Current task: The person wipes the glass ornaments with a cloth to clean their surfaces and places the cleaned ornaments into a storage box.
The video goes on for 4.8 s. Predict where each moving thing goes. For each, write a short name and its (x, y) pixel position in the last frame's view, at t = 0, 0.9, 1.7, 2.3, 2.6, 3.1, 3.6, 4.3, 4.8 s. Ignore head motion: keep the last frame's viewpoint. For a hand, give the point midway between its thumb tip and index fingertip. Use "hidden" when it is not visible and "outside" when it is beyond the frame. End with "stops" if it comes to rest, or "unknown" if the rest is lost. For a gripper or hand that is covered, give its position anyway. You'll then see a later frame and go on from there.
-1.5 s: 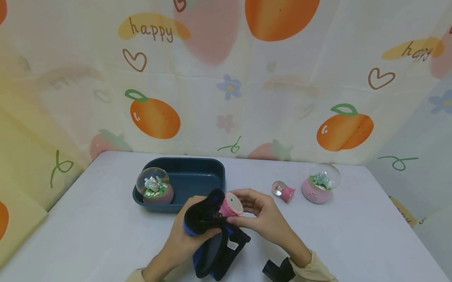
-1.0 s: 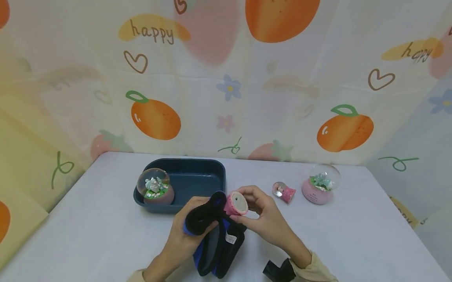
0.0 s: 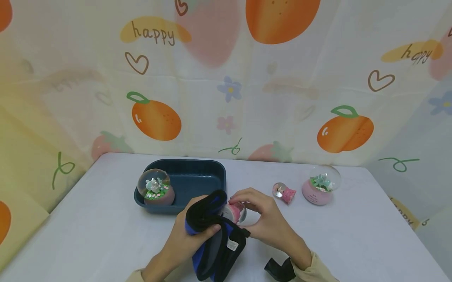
blue and black cloth: (214, 235) (214, 235) (213, 237) (206, 232) (205, 231) (208, 226) (214, 234) (215, 234) (208, 236)
left hand: (212, 209) (215, 212) (212, 214) (201, 206) (199, 204) (204, 205) (216, 211) (216, 215) (209, 210)
right hand: (226, 212) (226, 216) (229, 214) (231, 212) (233, 207) (232, 210) (227, 217) (230, 219) (229, 223)

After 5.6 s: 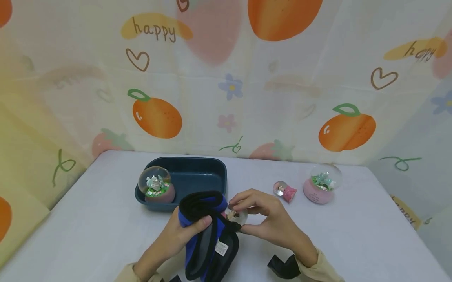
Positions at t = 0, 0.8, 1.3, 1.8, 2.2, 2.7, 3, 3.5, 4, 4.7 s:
blue and black cloth: (209, 235) (214, 236) (210, 231) (211, 230) (214, 225) stops
small snow globe with bright pink base: (234, 216) (236, 212) (235, 211) (237, 208) (237, 210) (230, 208) (228, 207) (231, 206) (230, 208) (244, 196)
right hand: (231, 219) (239, 212) (235, 211) (234, 204) (233, 204) (230, 206) (227, 211) (231, 206) (230, 211) (243, 195)

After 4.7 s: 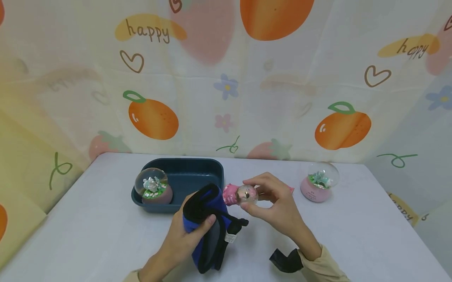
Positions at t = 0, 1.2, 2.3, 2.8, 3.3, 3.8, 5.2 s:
blue and black cloth: (210, 226) (220, 244) (214, 245) (212, 246) (211, 247) (214, 245) (216, 242)
small snow globe with bright pink base: (240, 195) (235, 194) (190, 192) (183, 194) stops
left hand: (207, 204) (218, 219) (215, 215) stops
right hand: (239, 194) (231, 194) (184, 191) (174, 195) (176, 194) (188, 192) (273, 191)

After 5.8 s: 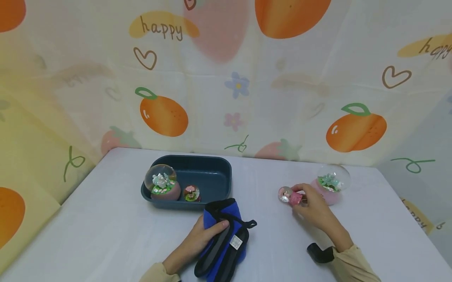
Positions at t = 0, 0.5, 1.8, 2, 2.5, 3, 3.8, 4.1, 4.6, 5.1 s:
blue and black cloth: (223, 240) (224, 241) (232, 239) (232, 239) (226, 242) (228, 240) (227, 245) (226, 242) stops
small snow globe with bright pink base: (290, 196) (287, 197) (249, 221) (247, 222) (248, 220) (245, 221) (248, 224) (247, 223) (247, 217) (246, 217)
left hand: (223, 216) (225, 218) (233, 217) (235, 219) (228, 223) (232, 221) (225, 223) (226, 220) (225, 224) (229, 220)
right hand: (288, 197) (285, 201) (248, 221) (245, 221) (245, 220) (244, 222) (245, 224) (245, 222) (246, 212) (245, 215)

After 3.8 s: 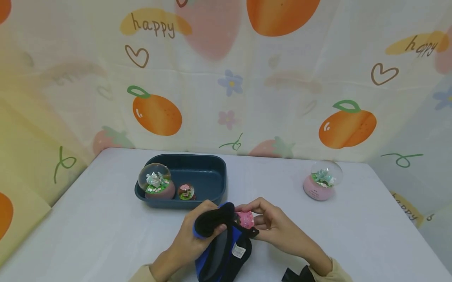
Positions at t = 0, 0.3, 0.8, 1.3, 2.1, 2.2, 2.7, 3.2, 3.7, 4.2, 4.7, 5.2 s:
blue and black cloth: (222, 242) (221, 239) (219, 239) (219, 237) (214, 240) (213, 238) (221, 238) (217, 237) (221, 239) (218, 237) (222, 240) (217, 238)
small snow globe with bright pink base: (242, 220) (242, 219) (241, 214) (241, 213) (245, 219) (244, 220) (236, 219) (239, 216) (235, 221) (242, 226) (236, 226) (242, 231)
right hand: (240, 220) (240, 219) (240, 209) (240, 211) (242, 213) (242, 214) (236, 218) (237, 220) (237, 223) (235, 229) stops

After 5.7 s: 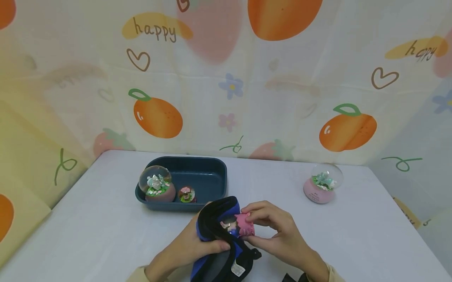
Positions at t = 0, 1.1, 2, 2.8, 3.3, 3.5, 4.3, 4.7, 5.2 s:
small snow globe with bright pink base: (238, 226) (238, 227) (241, 224) (241, 218) (241, 223) (241, 227) (244, 217) (249, 218) (256, 212)
right hand: (241, 228) (240, 222) (237, 228) (241, 214) (242, 214) (241, 218) (239, 215) (243, 217) (247, 212)

